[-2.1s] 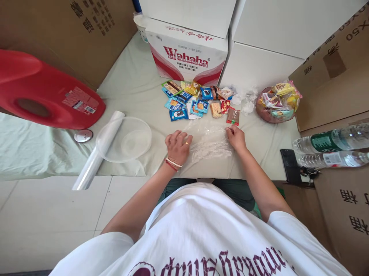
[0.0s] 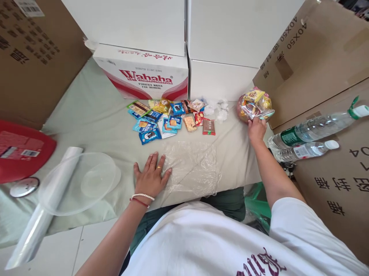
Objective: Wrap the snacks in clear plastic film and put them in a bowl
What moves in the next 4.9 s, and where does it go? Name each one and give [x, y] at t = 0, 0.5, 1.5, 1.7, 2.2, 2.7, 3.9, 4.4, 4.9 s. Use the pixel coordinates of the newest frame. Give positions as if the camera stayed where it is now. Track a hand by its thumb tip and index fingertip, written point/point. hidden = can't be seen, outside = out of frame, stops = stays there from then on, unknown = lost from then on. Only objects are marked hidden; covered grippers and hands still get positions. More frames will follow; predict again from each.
bowl filled with assorted snacks: [255, 107] [258, 99] [256, 85] stops
clear plastic film sheet: [192, 166] [190, 167] [189, 168] [194, 164] [193, 165] [192, 169] [187, 173] [191, 172] [191, 173]
beige cracker packet: [190, 122] [190, 122] [190, 122] [190, 122] [190, 122] [188, 121] [190, 170] stops
left hand: [169, 169]/[165, 156] [168, 168]/[165, 156] [168, 167]/[164, 155] [170, 169]/[165, 155] [173, 175]/[165, 158] [176, 183]/[164, 159] [175, 185]/[163, 158] [175, 185]/[163, 159] [161, 195]/[174, 182]
right hand: [250, 121]/[251, 121] [255, 113]/[256, 113] [252, 104]/[251, 101] [233, 123]/[230, 122] [220, 174]/[215, 166] [188, 132]/[190, 124] [194, 161]/[194, 167] [193, 175]/[188, 163] [209, 193]/[202, 192]

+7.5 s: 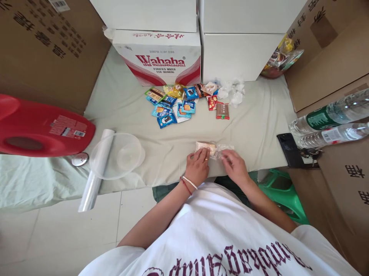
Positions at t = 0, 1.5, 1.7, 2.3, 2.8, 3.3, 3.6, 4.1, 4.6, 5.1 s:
clear plastic film sheet: [212, 150] [197, 147] [197, 149] [198, 155] [263, 104] [254, 88] stops
beige cracker packet: [206, 149] [196, 147] [196, 149] [197, 155] [263, 103] [254, 88] stops
clear plastic bowl: [118, 156] [184, 153] [200, 156] [199, 157] [269, 102] [259, 86] stops
clear plastic film sheet: hidden hidden hidden hidden hidden [237, 95] [227, 112] [207, 150] [204, 149] [207, 156]
left hand: [205, 164]/[211, 150] [182, 173]/[190, 172] [195, 173]/[201, 173] [163, 165]/[162, 160] [167, 164]/[165, 159] [166, 165]/[166, 160] [170, 164]/[168, 159] [201, 147]/[199, 148] [185, 150]/[181, 149] [175, 171]/[181, 174]
right hand: [222, 158]/[219, 151] [198, 139]/[190, 137] unknown

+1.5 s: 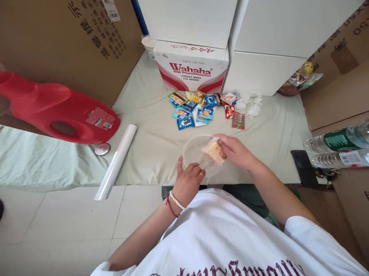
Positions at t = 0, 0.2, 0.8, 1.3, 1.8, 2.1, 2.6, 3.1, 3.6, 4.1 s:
clear plastic film sheet: [215, 152] [214, 154] [213, 159] [280, 118] [271, 103] stops
beige cracker packet: [215, 151] [214, 153] [212, 160] [280, 118] [271, 103] stops
clear plastic bowl: [202, 156] [216, 160] [215, 161] [287, 117] [277, 101] stops
clear plastic film sheet: hidden hidden hidden hidden [254, 107] [244, 122] [223, 156] [221, 154] [222, 162] [212, 158]
left hand: [197, 175]/[204, 175] [209, 177]/[215, 178] [178, 165]/[177, 160] [181, 165]/[181, 159] [180, 166]/[181, 160] [186, 165]/[184, 160] [219, 152]/[215, 153] [203, 153]/[198, 151] [190, 172]/[195, 176] [199, 171]/[192, 177]

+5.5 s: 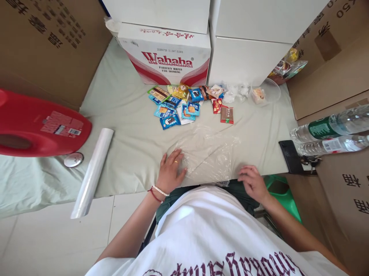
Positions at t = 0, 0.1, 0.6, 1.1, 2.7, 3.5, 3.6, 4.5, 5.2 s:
clear plastic film sheet: [206, 156] [206, 156] [207, 150] [209, 154] [213, 156] [208, 153] [209, 153] [205, 160] [217, 157]
green-edged wafer packet: [158, 94] [158, 94] [158, 94] [158, 94] [158, 94] [158, 94] [158, 94] hidden [218, 108]
yellow snack packet: [178, 91] [178, 91] [178, 91] [178, 91] [178, 91] [176, 92] [176, 92] [188, 94] [188, 94]
flat white packet: [184, 118] [184, 118] [184, 118] [184, 118] [197, 116] stops
left hand: [185, 168]/[185, 156] [185, 170]/[185, 160] [189, 161]/[192, 153] [189, 160]/[187, 144] [195, 163]/[195, 148] stops
right hand: [245, 178]/[237, 182] [246, 167]/[237, 170] [187, 177]/[180, 169] [220, 155]/[214, 153] [203, 122]/[204, 114] unknown

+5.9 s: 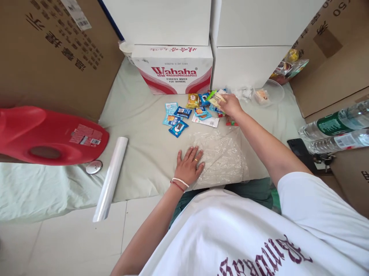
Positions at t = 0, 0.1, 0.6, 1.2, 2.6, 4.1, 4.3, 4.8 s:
clear plastic film sheet: [219, 156] [218, 158] [217, 157] [216, 159] [212, 150] [218, 153] [215, 153] [222, 151]
green-edged wafer packet: [217, 100] [218, 98] [211, 152] [211, 153] [216, 153] [217, 153] [214, 153] [218, 149]
left hand: [203, 163]/[203, 151] [203, 163]/[203, 151] [203, 163]/[202, 150] [203, 163]/[200, 148] [187, 154]/[187, 156] [209, 146]/[204, 150] [197, 159]/[194, 152] [216, 155]/[213, 152]
right hand: [218, 100]/[218, 98] [221, 103]/[220, 99] [213, 152]/[210, 145] [216, 158]/[208, 148] [233, 144]/[230, 145] [219, 160]/[210, 160] [220, 160]/[211, 159] [225, 163]/[215, 159]

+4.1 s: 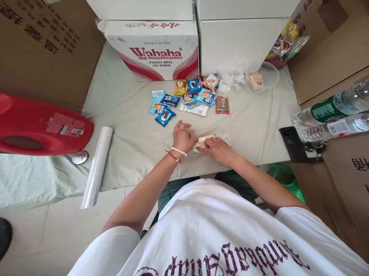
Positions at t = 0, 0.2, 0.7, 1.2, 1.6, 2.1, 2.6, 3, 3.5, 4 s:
clear plastic film sheet: [206, 143] [203, 143] [209, 140] [210, 142] [199, 137] [198, 137] [194, 140] [211, 131] [239, 99] [261, 75]
green-edged wafer packet: [205, 143] [202, 143] [206, 138] [205, 140] [199, 137] [198, 137] [194, 140] [211, 131] [239, 100] [261, 75]
left hand: [197, 136]/[191, 140] [185, 149]/[181, 142] [202, 144]/[200, 142] [210, 154]/[205, 138] [209, 153]/[206, 140] [185, 158]/[192, 152] [190, 150]/[189, 141] [201, 146]/[199, 141] [164, 163]/[163, 155] [165, 163]/[166, 155]
right hand: [206, 149]/[198, 150] [207, 150]/[199, 149] [212, 153]/[201, 149] [225, 144]/[225, 141] [206, 134]/[205, 136] [202, 146]/[198, 136] [197, 141]/[194, 140] [216, 131]/[217, 123] unknown

